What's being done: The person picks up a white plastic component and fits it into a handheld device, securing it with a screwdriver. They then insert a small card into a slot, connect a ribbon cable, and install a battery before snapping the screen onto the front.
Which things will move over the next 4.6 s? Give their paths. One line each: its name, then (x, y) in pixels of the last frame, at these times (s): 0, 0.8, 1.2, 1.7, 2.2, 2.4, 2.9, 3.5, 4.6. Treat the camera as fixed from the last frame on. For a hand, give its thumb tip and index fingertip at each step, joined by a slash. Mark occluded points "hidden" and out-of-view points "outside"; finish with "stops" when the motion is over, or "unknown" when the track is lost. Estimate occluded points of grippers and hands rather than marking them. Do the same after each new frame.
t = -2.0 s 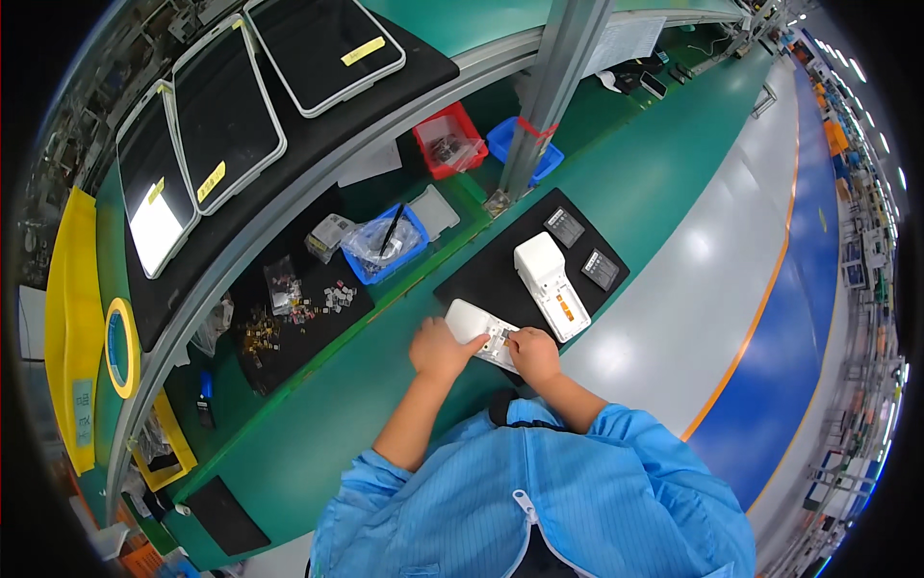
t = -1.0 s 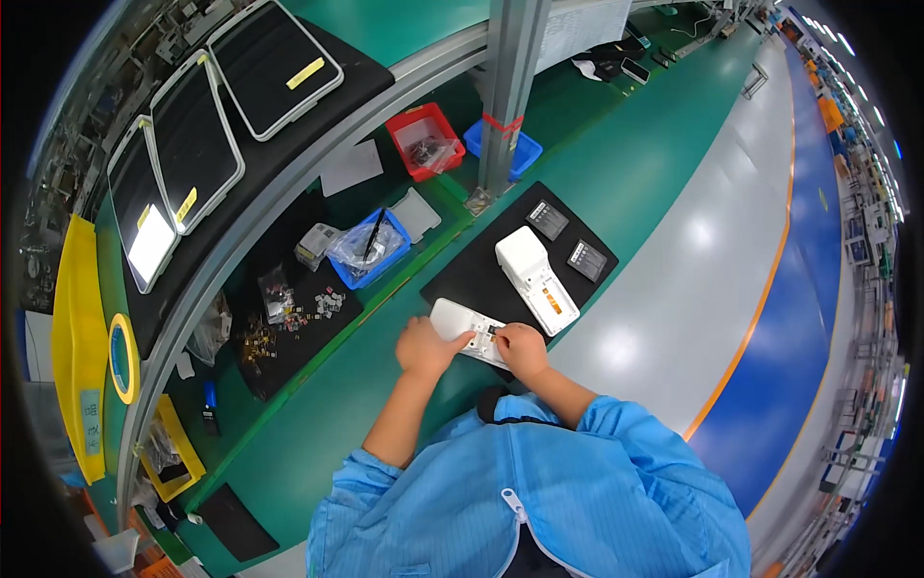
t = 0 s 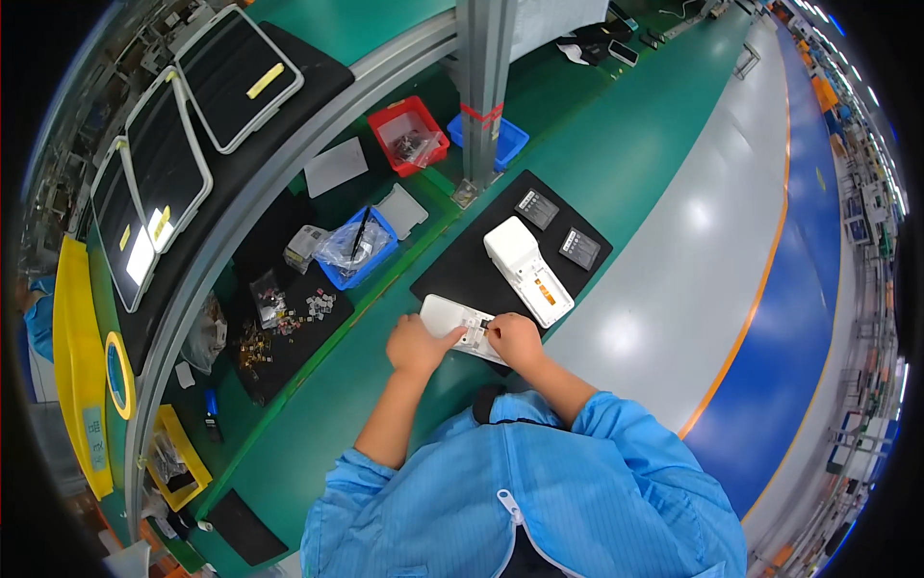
white handheld terminal: (462, 328) (458, 338) (458, 340) (459, 340) (457, 339) (458, 339) (453, 340) (459, 337) (489, 327)
left hand: (465, 335)/(421, 330) (455, 340)/(413, 337) (450, 341)/(415, 334) (454, 344)/(414, 336) (452, 342)/(416, 331) (451, 341)/(417, 331) (445, 340)/(416, 332) (426, 332)/(402, 319) (513, 270)/(492, 234)
right hand: (491, 330)/(494, 331) (488, 343)/(487, 337) (490, 338)/(494, 331) (492, 338)/(494, 331) (489, 337)/(492, 331) (490, 335)/(493, 329) (482, 337)/(485, 329) (491, 341)/(495, 326) (533, 290)/(536, 291)

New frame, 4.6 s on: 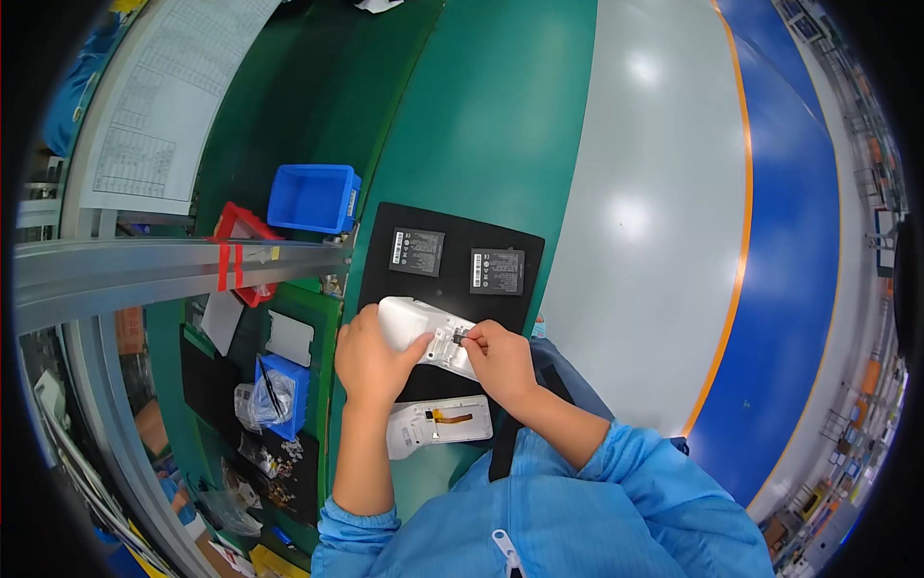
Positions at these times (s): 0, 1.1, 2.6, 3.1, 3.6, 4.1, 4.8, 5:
white handheld terminal: (437, 337) (423, 352) (441, 347) (441, 345) (440, 346) (445, 344) (434, 349) (434, 349)
left hand: (427, 341)/(381, 314) (363, 371)/(428, 356) (403, 340)/(379, 319) (405, 339)/(380, 319) (405, 336)/(378, 317) (407, 337)/(379, 316) (463, 369)/(464, 361) (465, 368)/(459, 359)
right hand: (469, 340)/(474, 336) (458, 387)/(454, 372) (469, 340)/(471, 339) (469, 338)/(479, 325) (472, 335)/(473, 322) (476, 350)/(486, 345) (485, 365)/(484, 346) (481, 360)/(482, 358)

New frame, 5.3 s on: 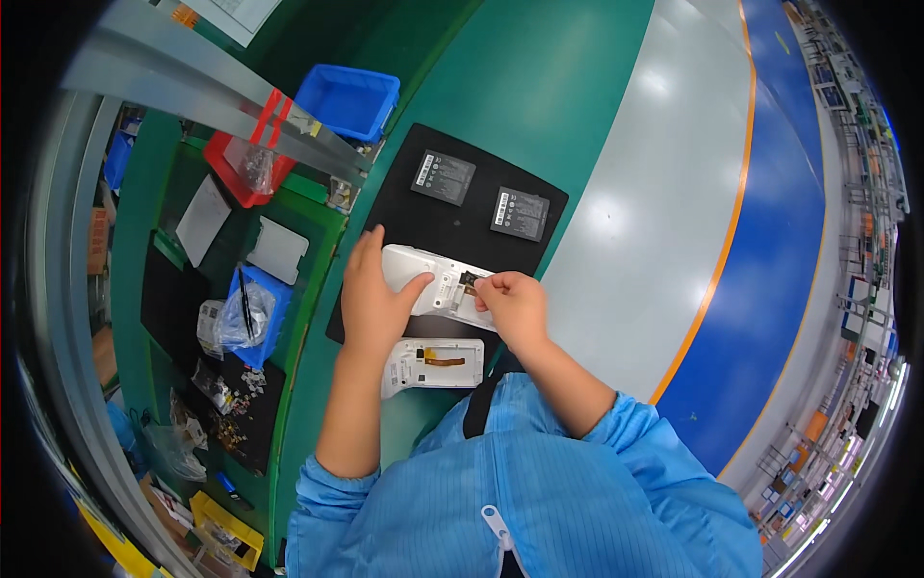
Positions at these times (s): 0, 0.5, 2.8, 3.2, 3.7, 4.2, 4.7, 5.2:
left hand: (415, 268)/(377, 229) (425, 276)/(386, 239) (386, 485)/(372, 473) (330, 478)/(323, 473) unknown
right hand: (481, 283)/(480, 295) (478, 281)/(482, 292) (414, 370)/(414, 366) (271, 371)/(264, 367) (286, 352)/(274, 337) (276, 359)/(266, 344) (274, 358)/(264, 345) (287, 364)/(280, 353)

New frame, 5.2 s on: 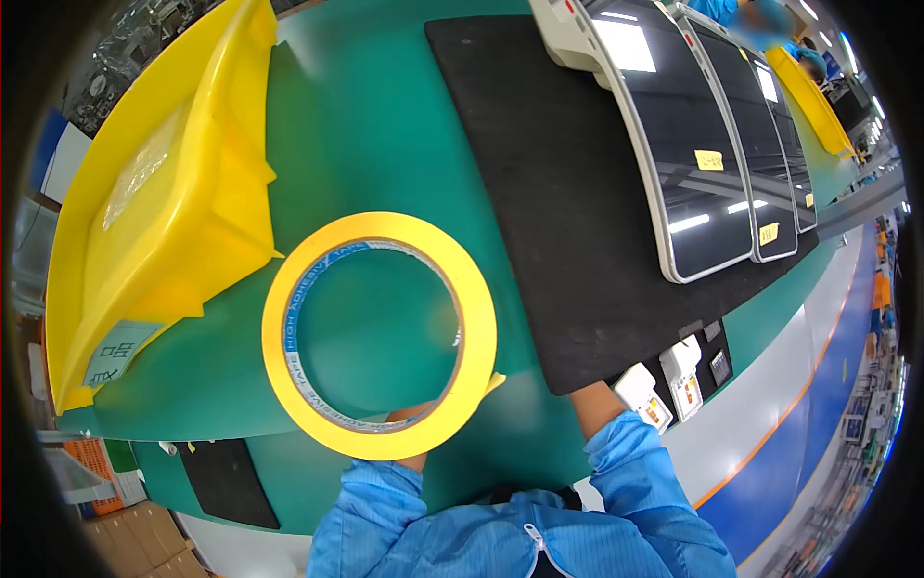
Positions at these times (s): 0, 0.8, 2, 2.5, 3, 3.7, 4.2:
white handheld terminal: (642, 397) (642, 397) (642, 397) (624, 402) (631, 401) stops
tiny grey SIM card: hidden (547, 401) (637, 434) (617, 424) stops
left hand: (453, 335)/(445, 311) (501, 445)/(507, 441) (627, 408)/(621, 396) (622, 392)/(600, 377) stops
right hand: (533, 328)/(536, 316) (559, 398)/(555, 399) (636, 438)/(633, 440) (621, 424)/(619, 427) stops

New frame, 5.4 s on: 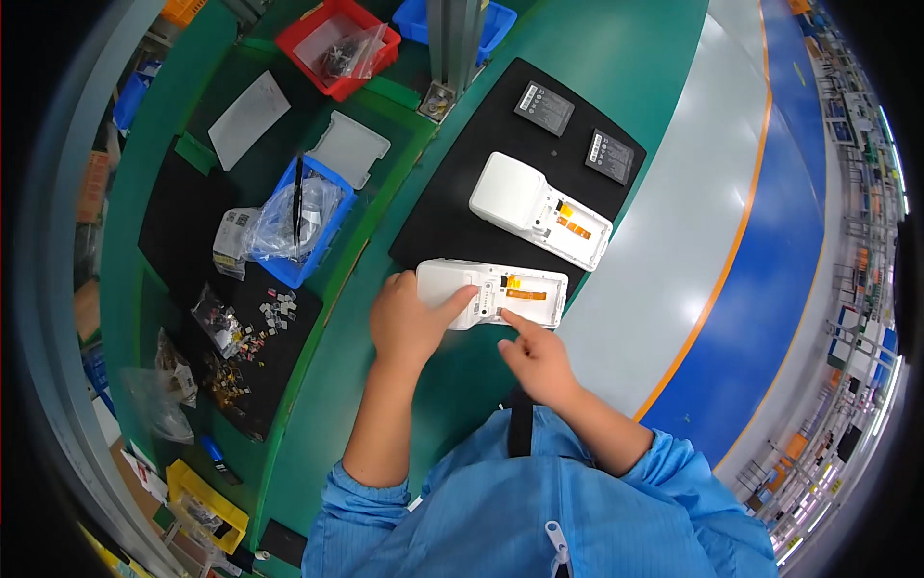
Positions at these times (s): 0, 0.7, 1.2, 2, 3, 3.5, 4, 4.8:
left hand: (471, 294)/(425, 291) (442, 255)/(412, 246) (509, 212)/(463, 168) (518, 217)/(471, 171) stops
right hand: (501, 347)/(506, 316) (580, 296)/(570, 284) (560, 251)/(553, 242) (558, 245)/(556, 243) (552, 247)/(551, 253) (557, 263)/(559, 261) (552, 244)/(556, 245) (552, 245)/(558, 249)

